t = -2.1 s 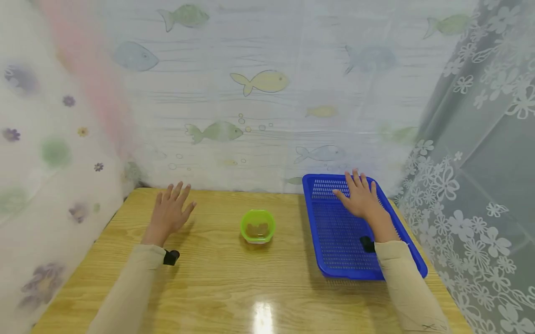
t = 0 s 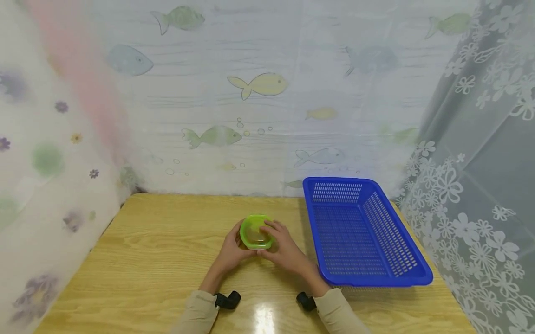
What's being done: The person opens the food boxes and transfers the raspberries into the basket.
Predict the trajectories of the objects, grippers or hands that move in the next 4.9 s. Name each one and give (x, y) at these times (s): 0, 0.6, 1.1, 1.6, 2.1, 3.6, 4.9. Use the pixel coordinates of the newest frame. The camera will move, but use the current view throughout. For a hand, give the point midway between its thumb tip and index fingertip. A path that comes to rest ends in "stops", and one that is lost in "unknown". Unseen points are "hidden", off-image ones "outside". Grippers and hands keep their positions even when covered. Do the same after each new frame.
green plastic lid: (257, 232) (257, 232) (255, 233) (254, 233) (254, 233) (255, 230) (261, 214)
right hand: (256, 239) (258, 239) (258, 241) (256, 242) (257, 241) (258, 239) (263, 214)

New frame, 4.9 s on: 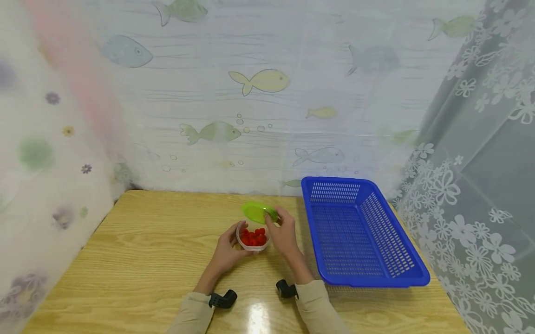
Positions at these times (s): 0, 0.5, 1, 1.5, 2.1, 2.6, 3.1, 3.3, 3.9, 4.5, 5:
green plastic lid: (260, 213) (274, 202) (275, 204) (273, 207) (271, 207) stops
right hand: (262, 213) (280, 200) (280, 202) (274, 204) (273, 205) (273, 206) (274, 205) (275, 204) (271, 195) (260, 208) (258, 228)

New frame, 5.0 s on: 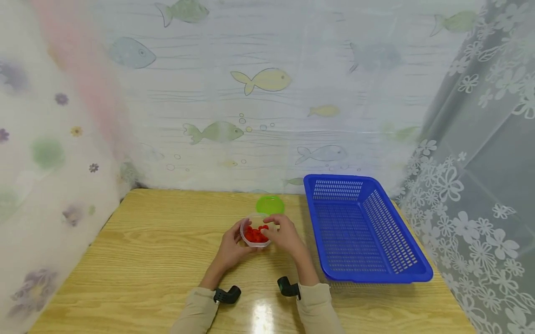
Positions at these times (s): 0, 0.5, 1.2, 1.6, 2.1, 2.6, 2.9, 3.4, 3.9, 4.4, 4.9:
red raspberry: hidden hidden hidden hidden (260, 227) (261, 227) (262, 226) (265, 222) (268, 216) stops
right hand: (261, 226) (260, 233) (260, 237) (258, 234) (257, 230) (257, 228) (258, 226) (262, 222) (264, 215) stops

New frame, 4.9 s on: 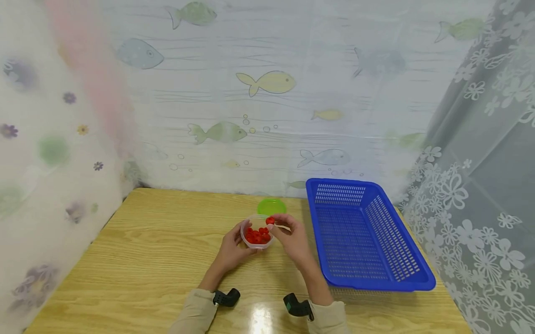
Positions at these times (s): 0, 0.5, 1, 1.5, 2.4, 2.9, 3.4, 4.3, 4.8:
red raspberry: (270, 221) (286, 223) (329, 196) (340, 188) (338, 207) stops
right hand: (267, 222) (282, 223) (324, 197) (336, 187) (336, 197) (333, 189) (317, 187) (269, 224) (258, 226)

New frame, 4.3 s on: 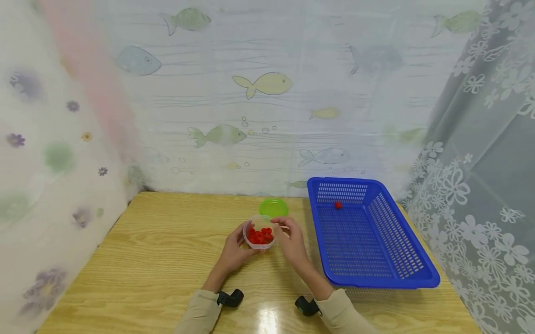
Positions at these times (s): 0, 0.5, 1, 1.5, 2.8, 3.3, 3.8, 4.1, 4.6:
right hand: (270, 223) (260, 226) (255, 235) (255, 239) (255, 242) (258, 245) (255, 238) (255, 234) (260, 226)

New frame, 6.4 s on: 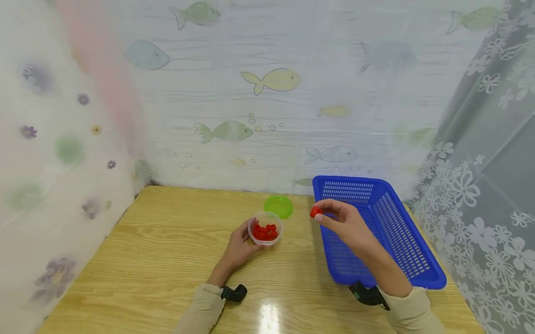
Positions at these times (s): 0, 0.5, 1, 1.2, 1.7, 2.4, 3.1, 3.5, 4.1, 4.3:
red raspberry: (316, 212) (340, 202) (353, 190) (356, 189) (356, 190) (354, 223) stops
right hand: (311, 213) (336, 203) (348, 191) (351, 191) (351, 192) (348, 192) (330, 184) (323, 177) (270, 209) (267, 216)

